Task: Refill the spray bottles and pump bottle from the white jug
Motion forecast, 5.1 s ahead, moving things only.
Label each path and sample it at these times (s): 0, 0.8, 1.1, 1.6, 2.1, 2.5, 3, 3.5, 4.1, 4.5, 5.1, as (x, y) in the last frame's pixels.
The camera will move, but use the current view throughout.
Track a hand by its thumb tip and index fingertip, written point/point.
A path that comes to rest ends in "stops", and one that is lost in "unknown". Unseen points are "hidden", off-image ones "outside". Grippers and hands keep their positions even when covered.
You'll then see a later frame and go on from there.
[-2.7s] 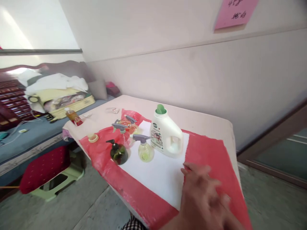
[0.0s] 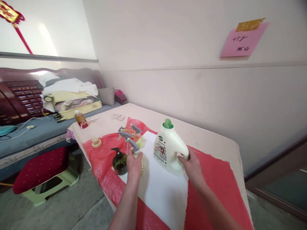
clear yellow ribbed spray bottle: (143, 164) (143, 168) (164, 172) (184, 191) (184, 184) (186, 183) (186, 183) (185, 183) (185, 183) (184, 185) (183, 189)
grey trigger spray head with tube: (134, 146) (137, 147) (147, 149) (162, 154) (131, 149) (140, 149) (142, 150) (144, 150) (144, 150) (140, 150) (134, 150)
left hand: (141, 152)/(138, 149) (144, 153)/(142, 151) (157, 154)/(155, 152) (164, 156)/(165, 155) (134, 148)/(138, 149) (146, 149)/(146, 150) (149, 150)/(148, 150) (150, 150)/(149, 151) (151, 151)/(149, 152) (147, 150)/(146, 150) (139, 149)/(141, 150)
right hand: (180, 156)/(183, 146) (186, 164)/(195, 151) (187, 189)/(186, 178) (198, 196)/(187, 181) (198, 188)/(189, 179) (199, 188)/(190, 179) (199, 188)/(190, 179) (199, 187)/(189, 179) (198, 187)/(189, 179) (197, 189)/(190, 180) (196, 195)/(190, 183)

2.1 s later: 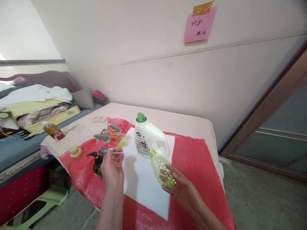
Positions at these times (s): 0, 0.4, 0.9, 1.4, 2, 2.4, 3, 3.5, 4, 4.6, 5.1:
grey trigger spray head with tube: (105, 151) (115, 150) (117, 149) (118, 150) (119, 149) (114, 150) (106, 152) (116, 149) (127, 148) (132, 149) (133, 148)
left hand: (109, 149)/(114, 149) (121, 148)/(123, 149) (124, 148)/(125, 149) (126, 148)/(126, 149) (126, 148)/(126, 149) (121, 148)/(122, 149) (113, 150)/(117, 150) (124, 149)/(125, 148) (134, 150)/(135, 149) (139, 152)/(141, 151) (140, 152)/(142, 151)
right hand: (173, 171)/(167, 165) (175, 171)/(168, 165) (175, 171)/(168, 165) (174, 170)/(167, 165) (174, 170)/(167, 165) (173, 173)/(168, 166) (173, 178)/(168, 169) (172, 177)/(167, 168) (172, 177)/(167, 168) (172, 176)/(167, 167) (170, 175)/(166, 167)

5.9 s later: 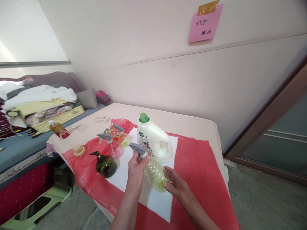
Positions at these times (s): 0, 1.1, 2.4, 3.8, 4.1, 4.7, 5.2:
clear yellow ribbed spray bottle: (156, 174) (134, 163) stops
grey trigger spray head with tube: (139, 149) (128, 148) (129, 147) (129, 148) (121, 146) (89, 158) (125, 147)
left hand: (149, 154)/(147, 148) (135, 152)/(132, 149) (151, 158)/(161, 180) (134, 151)/(124, 148) (129, 149)/(126, 147) (102, 156)/(104, 155) (134, 152)/(132, 150)
right hand: (165, 180)/(163, 167) (163, 183)/(162, 178) (187, 167)/(182, 190) (185, 164)/(185, 185) (182, 165)/(184, 184) (178, 166)/(180, 184) (172, 170)/(171, 183)

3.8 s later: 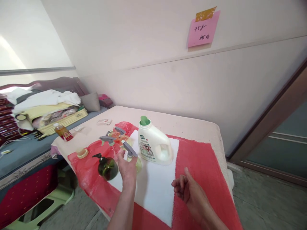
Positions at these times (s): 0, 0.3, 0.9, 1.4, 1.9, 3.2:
grey trigger spray head with tube: (130, 150) (122, 148) (91, 159) (126, 150) (185, 205) (180, 206)
left hand: (135, 154)/(125, 151) (130, 151)/(127, 150) (103, 158)/(106, 157) (135, 155)/(133, 153) (179, 217)/(182, 204) (144, 163)/(140, 154)
right hand: (185, 167)/(185, 188) (182, 168)/(184, 187) (178, 169)/(180, 187) (172, 173)/(171, 186) (194, 165)/(191, 171) (171, 147)/(173, 147)

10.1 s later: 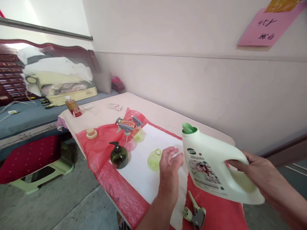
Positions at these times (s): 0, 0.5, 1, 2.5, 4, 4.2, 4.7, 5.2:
white detergent jug with green spout: (216, 166) (190, 147) (197, 146) stops
clear yellow ribbed spray bottle: (154, 160) (154, 160) (154, 160) (186, 184) (196, 191) (196, 191) (196, 188) (206, 211)
grey trigger spray head with tube: (197, 215) (197, 215) (194, 213) (231, 187) (223, 174) (227, 176) (222, 172) (218, 169)
left hand: (179, 152)/(175, 149) (161, 146)/(159, 147) (159, 146)/(151, 142) (184, 190)/(189, 171) (202, 204)/(200, 184) (202, 204)/(200, 185) (206, 196)/(193, 172) (220, 224)/(210, 192)
right hand: (227, 157)/(227, 155) (200, 160)/(204, 156) (206, 229)/(185, 204) (209, 184)/(208, 186) (211, 182)/(211, 158) (208, 183)/(216, 157) (202, 177)/(225, 166) (218, 176)/(209, 168)

